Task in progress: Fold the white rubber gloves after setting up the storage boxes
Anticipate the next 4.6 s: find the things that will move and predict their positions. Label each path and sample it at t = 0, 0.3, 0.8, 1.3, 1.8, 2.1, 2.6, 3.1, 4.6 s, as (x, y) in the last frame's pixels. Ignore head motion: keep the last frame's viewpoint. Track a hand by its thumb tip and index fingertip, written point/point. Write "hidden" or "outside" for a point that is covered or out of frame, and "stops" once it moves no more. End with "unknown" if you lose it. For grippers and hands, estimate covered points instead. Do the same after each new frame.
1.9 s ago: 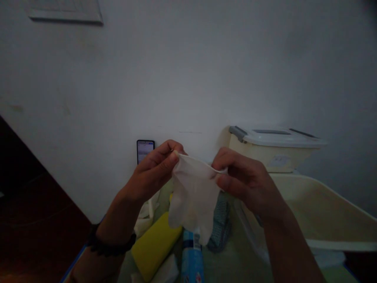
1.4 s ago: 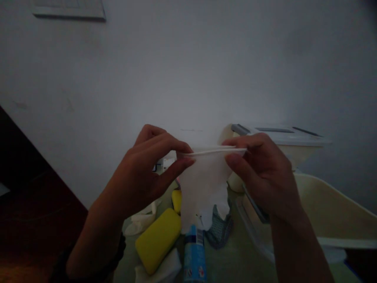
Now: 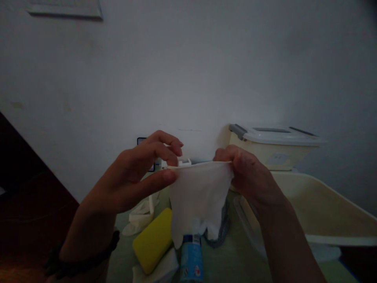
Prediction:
white rubber glove: (199, 197) (196, 189) (188, 199) (191, 194) (190, 188) (192, 187) (186, 185) (193, 190) (194, 191)
left hand: (181, 173)/(175, 181) (184, 162)/(178, 160) (182, 171)/(176, 167) (180, 166)/(180, 163) (174, 153)/(179, 145) (173, 152)/(179, 146) (178, 148)/(179, 144) (192, 158)/(188, 147) (193, 161)/(188, 151)
right hand: (230, 156)/(225, 172) (214, 158)/(221, 158) (204, 180)/(216, 187) (212, 163)/(209, 167) (215, 157)/(213, 150) (215, 154)/(209, 149) (211, 159)/(206, 154) (202, 162)/(205, 160) (200, 166)/(201, 159)

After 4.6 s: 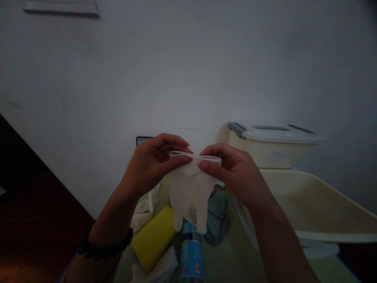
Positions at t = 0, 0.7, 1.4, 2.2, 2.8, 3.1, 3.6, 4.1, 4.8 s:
white rubber glove: (192, 189) (188, 188) (167, 174) (170, 173) (185, 168) (193, 171) stops
left hand: (192, 160)/(186, 150) (190, 162)/(189, 167) (170, 147)/(168, 152) (170, 144)/(169, 150) (181, 150)/(178, 150) (190, 162)/(189, 152) (193, 162)/(199, 158) (182, 159)/(184, 155) (196, 163)/(196, 158)
right hand: (198, 164)/(200, 158) (189, 156)/(188, 159) (170, 147)/(171, 153) (171, 145)/(172, 150) (188, 147)/(188, 148) (200, 156)/(195, 154) (204, 162)/(200, 153) (212, 157)/(209, 153) (204, 160)/(205, 156)

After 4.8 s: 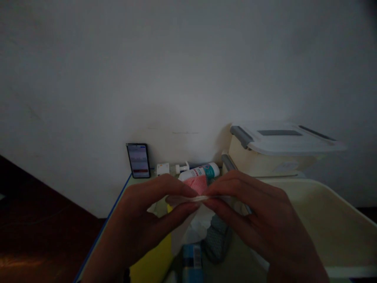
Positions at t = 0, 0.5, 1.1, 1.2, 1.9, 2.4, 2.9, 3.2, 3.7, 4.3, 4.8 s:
white rubber glove: (193, 221) (189, 212) (185, 212) (185, 215) (193, 219) (190, 220) (195, 213) (192, 216) (188, 215) (185, 215) (206, 192)
left hand: (194, 204)/(194, 199) (184, 186)/(188, 185) (183, 184)/(188, 181) (185, 186)/(189, 184) (186, 192)/(188, 176) (189, 196)/(188, 191) (185, 192)/(187, 190) (187, 200)/(194, 195) (187, 192)/(186, 191) (187, 191)/(182, 187) (203, 206)/(195, 193)
right hand: (205, 204)/(205, 200) (205, 192)/(202, 192) (208, 190)/(202, 177) (207, 195)/(199, 187) (211, 210)/(210, 209) (199, 226)/(202, 223) (204, 196)/(205, 191) (201, 197)/(203, 194) (198, 195)/(199, 191) (191, 192)/(192, 184) (220, 165)/(228, 163)

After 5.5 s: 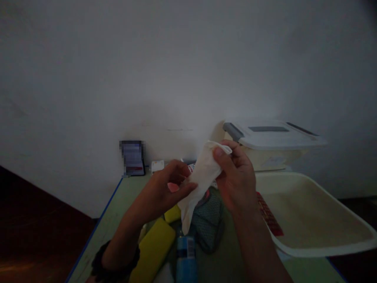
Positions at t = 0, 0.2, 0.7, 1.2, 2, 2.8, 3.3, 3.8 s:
white rubber glove: (201, 179) (202, 178) (202, 177) (203, 178) (199, 176) (197, 182) (195, 182) (182, 181)
left hand: (195, 186)/(189, 181) (195, 188)/(188, 181) (195, 191)/(187, 182) (197, 189)/(190, 185) (190, 179)/(185, 184) (194, 207)/(198, 193) (189, 198)/(193, 193) (163, 216)/(172, 200)
right hand: (215, 148)/(220, 148) (215, 147)/(221, 149) (217, 148)/(221, 150) (217, 148)/(222, 151) (227, 140)/(230, 142) (227, 140)/(228, 141) (238, 139)/(239, 141) (222, 145)/(224, 147)

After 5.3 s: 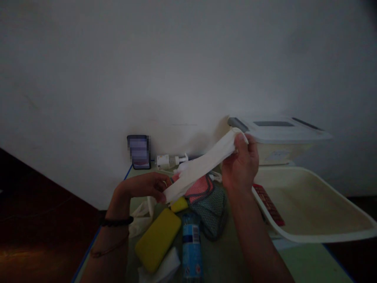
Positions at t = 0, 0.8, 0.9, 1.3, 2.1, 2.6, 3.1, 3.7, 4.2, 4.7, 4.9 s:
white rubber glove: (200, 167) (210, 182) (210, 183) (211, 182) (193, 181) (180, 168) (183, 160) (195, 168) (198, 170) (190, 171) (186, 169)
left hand: (168, 205)/(170, 194) (204, 201)/(201, 173) (207, 202)/(202, 173) (212, 199)/(211, 187) (194, 167)/(192, 176) (173, 151)/(185, 153) (174, 148)/(180, 147) (194, 172)/(198, 165) (208, 192)/(211, 187) unknown
right hand: (240, 133)/(241, 138) (228, 140)/(229, 140) (226, 139)/(228, 140) (233, 135)/(234, 138) (199, 170)/(207, 157) (193, 185)/(187, 186) (205, 176)/(203, 179) (214, 161)/(220, 157) (212, 158)/(216, 155) (221, 158)/(230, 155) (208, 178)/(209, 179)

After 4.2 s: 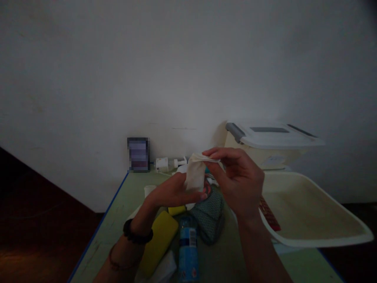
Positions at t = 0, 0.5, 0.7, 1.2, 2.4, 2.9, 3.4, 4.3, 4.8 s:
white rubber glove: (196, 173) (187, 174) (184, 172) (175, 171) (171, 170) (174, 173) (172, 170) (182, 174) (184, 184)
right hand: (208, 162)/(212, 159) (217, 162)/(225, 159) (205, 181)/(205, 182) (195, 188)/(192, 189) (181, 187)/(186, 193) (190, 191)/(198, 193) (183, 185)/(190, 186) (188, 178)/(196, 188) (191, 177)/(191, 165)

